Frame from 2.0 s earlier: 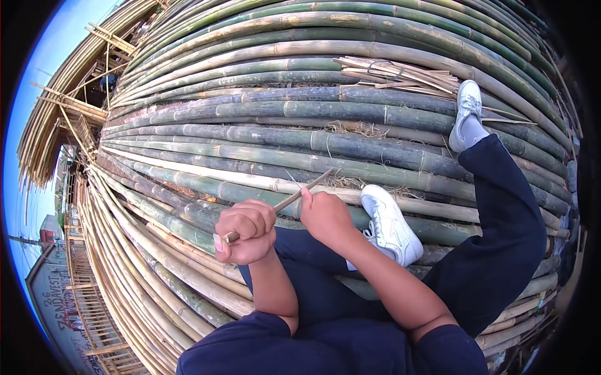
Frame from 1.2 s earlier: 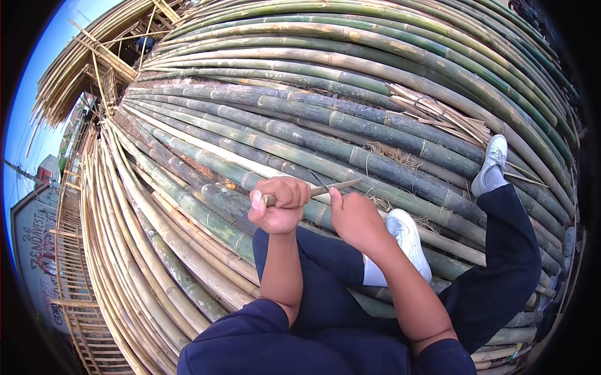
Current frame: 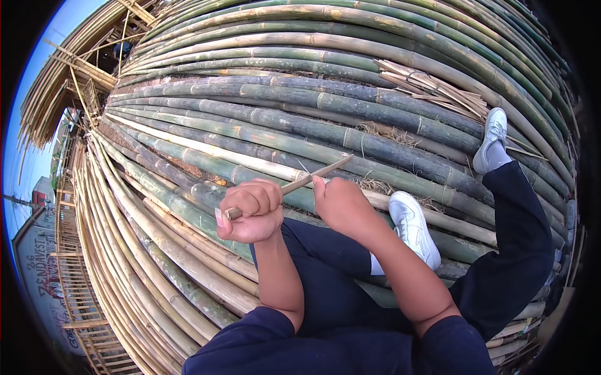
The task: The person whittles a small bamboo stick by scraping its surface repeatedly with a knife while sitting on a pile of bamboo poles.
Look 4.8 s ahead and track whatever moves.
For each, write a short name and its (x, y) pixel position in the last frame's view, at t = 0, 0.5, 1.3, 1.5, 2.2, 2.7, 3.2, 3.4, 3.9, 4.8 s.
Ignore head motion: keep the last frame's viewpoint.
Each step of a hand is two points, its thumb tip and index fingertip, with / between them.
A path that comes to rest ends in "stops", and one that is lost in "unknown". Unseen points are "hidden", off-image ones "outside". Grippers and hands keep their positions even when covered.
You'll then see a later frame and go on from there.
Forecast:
thin bamboo stick: (291, 187) (298, 185) (290, 189) (293, 190) (292, 188) (294, 193) (313, 202) (312, 197) (317, 182) (305, 181)
small knife with green handle: (312, 176) (308, 180) (298, 177) (311, 184) (309, 187) (310, 190) (327, 197) (317, 193) (321, 182) (320, 180)
left hand: (217, 215)/(249, 215) (226, 220)/(261, 218) (224, 218)/(255, 217) (232, 222)/(262, 219) (222, 216)/(252, 216) (221, 218)/(252, 217) (240, 232)/(272, 234) (248, 240)/(277, 236) (256, 224)/(283, 221) (242, 216)/(273, 214)
right hand: (317, 177)/(328, 204) (316, 186)/(336, 214) (306, 175)/(328, 202) (317, 186)/(344, 214) (314, 190)/(334, 214) (317, 198)/(336, 217) (335, 203)/(351, 226) (323, 204)/(338, 223) (324, 190)/(338, 205) (321, 188)/(338, 203)

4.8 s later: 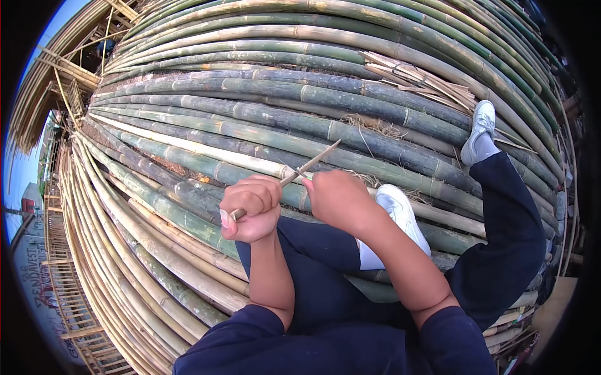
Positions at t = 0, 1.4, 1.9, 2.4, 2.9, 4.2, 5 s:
small knife with green handle: (304, 176) (311, 172) (328, 177) (322, 174) (320, 168) (346, 178) (324, 167)
left hand: (223, 220)/(256, 215) (218, 211)/(247, 208) (240, 219)/(268, 213) (227, 213)/(256, 211) (236, 217)/(263, 213) (229, 213)/(259, 211) (223, 210)/(250, 210)
right hand: (305, 184)/(324, 200) (317, 181)/(333, 195) (331, 184)/(348, 199) (338, 192)/(341, 196) (336, 188)/(335, 188) (356, 193)/(354, 194) (328, 169)/(336, 185)

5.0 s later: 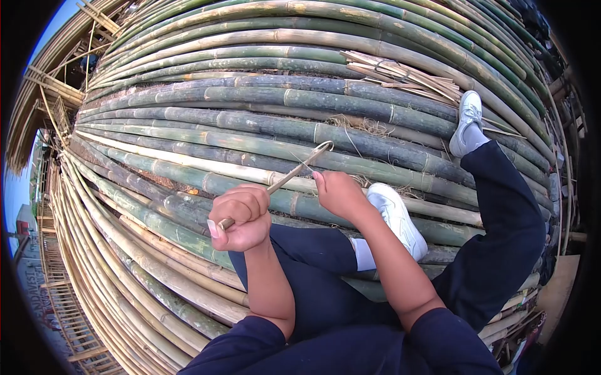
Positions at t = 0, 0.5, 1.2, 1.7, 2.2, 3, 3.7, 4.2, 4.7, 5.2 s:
thin bamboo stick: (279, 184) (277, 183) (278, 181) (275, 180) (270, 179) (267, 182) (271, 183) (269, 183) (263, 181) (264, 180)
small knife with green handle: (312, 171) (315, 156) (322, 157) (325, 152) (325, 163) (279, 168) (285, 176) (296, 168) (285, 180) (311, 160)
left hand: (211, 225)/(240, 222) (212, 225)/(242, 221) (213, 224)/(246, 221) (205, 220)/(238, 219) (202, 220)/(235, 217) (202, 223)/(235, 220) (212, 225)/(244, 220) (206, 221)/(238, 219) (200, 217)/(231, 216) unknown
right hand: (316, 173)/(326, 189) (317, 158)/(327, 171) (324, 161)/(331, 175) (327, 154)/(330, 168) (330, 163)/(336, 174) (280, 176)/(296, 197) (290, 180)/(303, 206) (301, 170)/(311, 196) (293, 182)/(304, 207) (310, 165)/(317, 188)

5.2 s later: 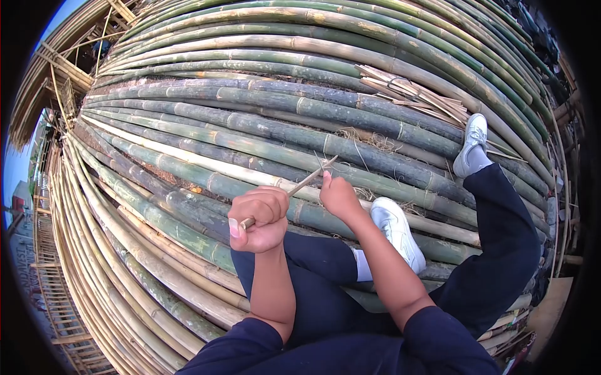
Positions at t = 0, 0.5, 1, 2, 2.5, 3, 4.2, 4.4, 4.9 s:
thin bamboo stick: (284, 186) (285, 185) (282, 184) (281, 185) (283, 186) (276, 182) (294, 189) (291, 186) (299, 188)
small knife with green handle: (323, 170) (316, 173) (312, 175) (318, 170) (338, 173) (324, 178) (302, 177) (300, 188) (306, 173)
right hand: (323, 175)/(326, 198) (320, 174)/(324, 198) (317, 172)/(318, 193) (324, 172)/(325, 185) (337, 174)/(338, 187) (328, 181)/(335, 203) (305, 181)/(314, 207) (306, 191)/(317, 216) (308, 178)/(318, 206)

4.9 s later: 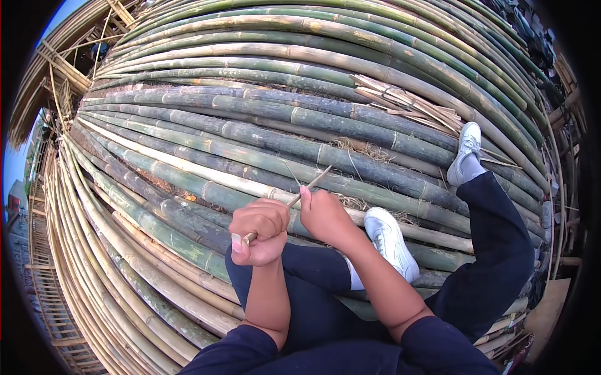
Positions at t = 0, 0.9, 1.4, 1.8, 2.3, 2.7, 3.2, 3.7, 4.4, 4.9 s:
thin bamboo stick: (292, 202) (280, 200) (283, 203) (280, 202) (280, 209) (284, 211) (284, 205) (283, 205) stops
small knife with green handle: (300, 185) (300, 194) (307, 188) (286, 196) (283, 197) (285, 197) (302, 197) (293, 206) (307, 190) (313, 204)
left hand: (235, 239)/(260, 236) (219, 232)/(248, 232) (223, 237)/(253, 235) (217, 232)/(246, 233) (220, 236)/(247, 236) (233, 242)/(257, 239) (222, 234)/(251, 234) (223, 235)/(248, 235) (219, 234)/(246, 233) (217, 231)/(244, 230)
right hand: (302, 190)/(312, 218) (302, 195)/(314, 220) (309, 193)/(317, 215) (291, 200)/(303, 228) (288, 199)/(301, 229) (291, 201)/(308, 227) (310, 197)/(322, 219) (296, 213)/(306, 228) (306, 198)/(312, 216) (312, 192)/(310, 217)

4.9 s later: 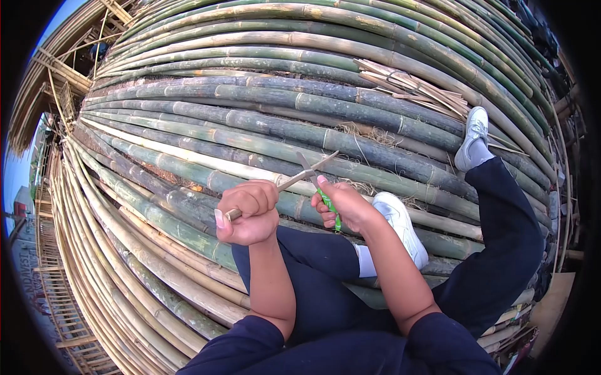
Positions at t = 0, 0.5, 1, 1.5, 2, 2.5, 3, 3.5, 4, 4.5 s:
thin bamboo stick: (286, 184) (274, 182) (269, 182) (268, 180) (273, 182) (289, 185) (297, 190) (299, 188) (292, 186) (288, 188)
small knife with green handle: (319, 188) (304, 186) (302, 194) (301, 193) (316, 177) (303, 200) (296, 189) (309, 207) (302, 195) (299, 187)
left hand: (220, 216)/(248, 215) (193, 209)/(226, 212) (187, 209)/(219, 210) (189, 207)/(221, 210) (192, 209)/(226, 211) (220, 218)/(251, 216) (236, 229)/(266, 224) (239, 229)/(266, 223) (227, 218)/(254, 218) (222, 220)/(249, 219)
right hand: (318, 176)/(317, 202) (305, 185)/(312, 209) (304, 183)/(314, 209) (302, 185)/(313, 211) (318, 178)/(323, 194) (307, 210)/(321, 216) (304, 201)/(315, 203) (322, 228)/(325, 221) (312, 220)/(316, 213) (307, 207)/(309, 199)

